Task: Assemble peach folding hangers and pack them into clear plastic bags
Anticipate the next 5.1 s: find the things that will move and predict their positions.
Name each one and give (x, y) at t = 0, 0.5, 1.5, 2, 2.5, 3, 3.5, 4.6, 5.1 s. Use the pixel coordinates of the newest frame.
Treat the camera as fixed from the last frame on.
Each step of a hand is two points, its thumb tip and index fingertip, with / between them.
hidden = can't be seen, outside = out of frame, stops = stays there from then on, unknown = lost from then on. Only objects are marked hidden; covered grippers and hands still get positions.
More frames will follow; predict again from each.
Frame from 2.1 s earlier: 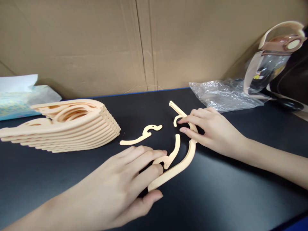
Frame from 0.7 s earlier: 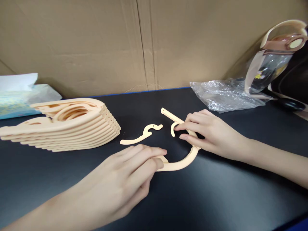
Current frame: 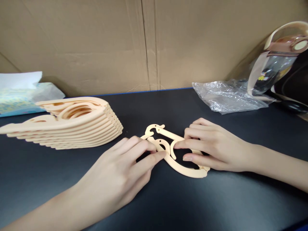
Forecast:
peach folding hanger: (185, 171) (181, 177) (178, 181) (179, 179) (180, 179) (162, 169) (161, 166) (156, 159) (154, 160)
small peach hanger clip piece: (147, 132) (147, 132) (147, 132) (147, 132) (165, 133) (179, 136) (179, 137) (193, 150) (196, 129)
left hand: (149, 160)/(168, 155) (158, 166)/(169, 157) (164, 175)/(171, 162) (167, 192)/(165, 169) (172, 211)/(169, 167) (170, 207)/(162, 149) (168, 196)/(164, 152) (164, 178)/(158, 144) (169, 205)/(158, 141)
right hand: (183, 156)/(173, 150) (180, 165)/(175, 154) (183, 156)/(174, 149) (182, 154)/(164, 132) (182, 142)/(173, 130) (187, 167)/(186, 160) (185, 172)/(187, 162) (183, 162)/(183, 143) (187, 176)/(194, 163)

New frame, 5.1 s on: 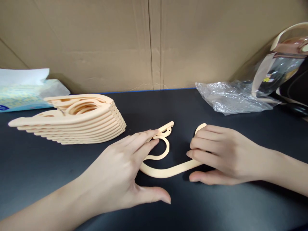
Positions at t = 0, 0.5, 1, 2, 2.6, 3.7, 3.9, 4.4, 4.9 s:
peach folding hanger: (156, 158) (155, 157) (155, 157) (156, 167) (156, 168) (160, 160) (159, 158) (160, 157) (163, 156)
small peach hanger clip piece: (199, 128) (196, 134) (196, 145) (193, 138) (190, 140) (189, 143) (189, 143) (190, 144) (192, 146)
left hand: (170, 201)/(161, 139) (170, 184)/(159, 142) (166, 170)/(159, 140) (153, 149)/(158, 143) (166, 175)/(166, 152) (158, 162)/(157, 164) (161, 161)/(157, 161) (161, 161)/(156, 161) (160, 163)/(160, 160)
right hand: (189, 174)/(196, 162) (182, 172)/(188, 170) (201, 153)/(191, 149) (193, 140)/(190, 143) (194, 142)/(184, 141) (193, 144)/(178, 143) (192, 145)/(181, 150) (184, 154)/(181, 152) (187, 150)/(181, 150)

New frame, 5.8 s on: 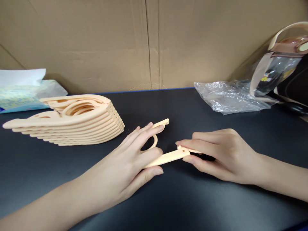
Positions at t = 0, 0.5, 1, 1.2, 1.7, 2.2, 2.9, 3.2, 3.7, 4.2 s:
small peach hanger clip piece: (193, 151) (192, 148) (193, 145) (193, 146) (194, 149) (194, 145) (193, 151) (193, 154) (196, 155) (195, 157)
left hand: (159, 166)/(162, 159) (159, 164)/(158, 162) (160, 165)/(156, 159) (160, 165)/(156, 160) (161, 166)/(157, 158) (159, 163)/(156, 158) (158, 164)/(158, 159) (159, 165)/(159, 159) (159, 165)/(158, 162) (159, 165)/(155, 166)
right hand: (185, 154)/(179, 151) (185, 153)/(177, 148) (185, 152)/(181, 149) (185, 150)/(183, 150) (186, 153)/(186, 151) (185, 155)/(181, 149) (187, 155)/(186, 153) (188, 154)/(189, 152) (188, 155)/(197, 154) (186, 162)/(197, 156)

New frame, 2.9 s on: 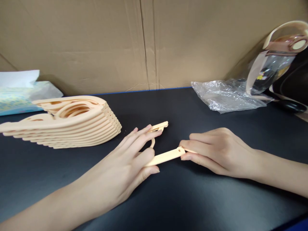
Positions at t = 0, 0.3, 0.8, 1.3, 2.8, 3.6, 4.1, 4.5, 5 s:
small peach hanger clip piece: (191, 151) (190, 153) (193, 155) (193, 157) (196, 164) (193, 156) (183, 138) (179, 137) (180, 144)
left hand: (156, 165)/(156, 159) (156, 165)/(156, 160) (156, 166)/(156, 163) (156, 166)/(153, 167) (157, 167)/(154, 166) (158, 167)/(157, 140) (159, 166)/(157, 129) (157, 164)/(158, 133) (155, 164)/(155, 129)
right hand: (184, 155)/(184, 153) (185, 154)/(186, 152) (185, 155)/(195, 153) (184, 162)/(194, 156) (185, 170)/(198, 162) (191, 155)/(194, 161) (189, 149)/(184, 152) (190, 146)/(182, 149) (188, 160)/(185, 158)

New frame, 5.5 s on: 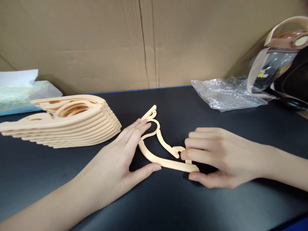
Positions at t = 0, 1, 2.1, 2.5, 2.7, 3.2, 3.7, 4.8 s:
peach folding hanger: (152, 157) (154, 157) (155, 156) (155, 157) (155, 156) (155, 156) (156, 148) (156, 151)
small peach hanger clip piece: (174, 151) (174, 154) (173, 150) (172, 150) (170, 148) (171, 147) (170, 146) (169, 144)
left hand: (159, 164)/(152, 124) (158, 163)/(160, 138) (155, 161)/(148, 148) (153, 160)/(145, 153) (154, 159)/(144, 156) (155, 160)/(150, 148) (156, 160)/(155, 140) (159, 162)/(155, 134)
right hand: (187, 174)/(194, 169) (191, 171)/(196, 173) (187, 170)/(187, 161) (187, 166)/(186, 157) (186, 163)/(183, 152) (186, 156)/(182, 149) (185, 153)/(180, 147) (187, 163)/(177, 154)

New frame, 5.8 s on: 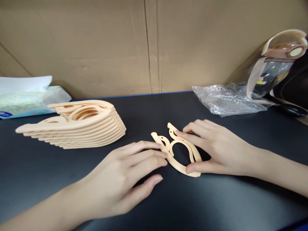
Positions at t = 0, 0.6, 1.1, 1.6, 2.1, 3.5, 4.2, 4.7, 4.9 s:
peach folding hanger: (180, 153) (176, 159) (173, 171) (83, 97) (69, 109) (67, 112) (67, 112) (62, 110) (62, 110)
small peach hanger clip piece: (172, 133) (166, 145) (159, 158) (30, 80) (46, 100) (49, 105) (49, 105) (43, 103) (43, 103)
left hand: (156, 175)/(170, 167) (160, 180)/(170, 157) (172, 208)/(172, 154) (80, 120)/(85, 66) (54, 122)/(66, 90) (48, 124)/(67, 90) (46, 125)/(66, 89) (20, 95)/(43, 53) (123, 202)/(145, 140)
right hand: (182, 171)/(176, 138) (183, 182)/(169, 143) (182, 187)/(179, 159) (189, 144)/(186, 134) (182, 148)/(182, 147) (180, 149)/(179, 151) stops

